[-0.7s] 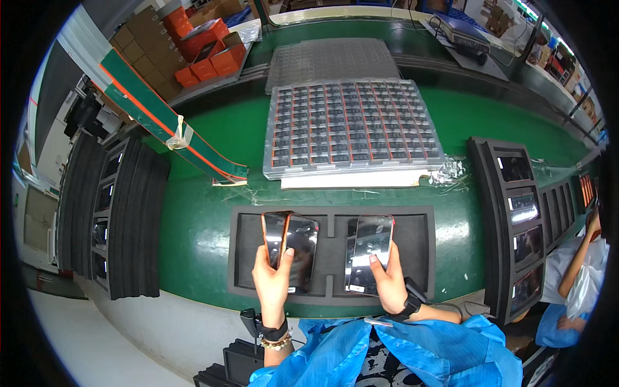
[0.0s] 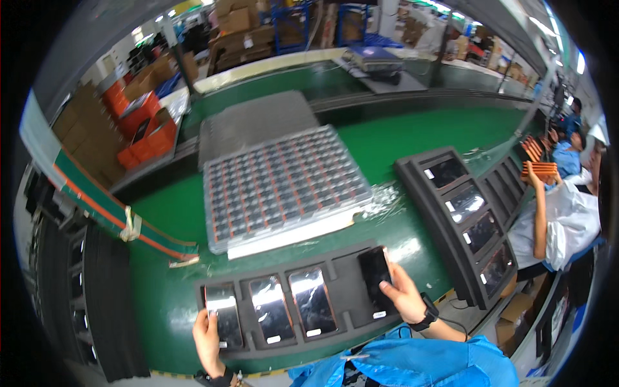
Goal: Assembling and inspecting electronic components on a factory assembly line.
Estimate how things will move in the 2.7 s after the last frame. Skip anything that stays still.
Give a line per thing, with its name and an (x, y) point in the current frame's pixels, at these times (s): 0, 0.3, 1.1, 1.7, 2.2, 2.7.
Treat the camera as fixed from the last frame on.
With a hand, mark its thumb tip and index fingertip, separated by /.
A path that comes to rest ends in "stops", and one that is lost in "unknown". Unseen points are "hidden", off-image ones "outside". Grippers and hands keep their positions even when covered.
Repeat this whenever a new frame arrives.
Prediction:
black foam tray with four slots: (292, 305) (292, 305) (345, 277) (482, 229) (474, 217) (475, 215)
orange-edged smartphone: (223, 315) (224, 303) (251, 247) (463, 173) (452, 166) (453, 166)
orange-edged smartphone: (272, 310) (272, 310) (313, 272) (482, 213) (472, 201) (472, 200)
orange-edged smartphone: (312, 302) (312, 302) (364, 289) (487, 245) (480, 230) (481, 229)
orange-edged smartphone: (376, 282) (357, 290) (419, 297) (501, 285) (496, 267) (496, 265)
left hand: (213, 313)/(216, 314) (214, 308)/(209, 301) (184, 304)/(173, 279) (409, 169)/(423, 170) (432, 198)/(424, 182) (436, 195)/(424, 177)
right hand: (380, 287)/(379, 262) (363, 294)/(371, 264) (442, 286)/(443, 264) (508, 291)/(514, 283) (503, 276)/(510, 269) (508, 277)/(510, 269)

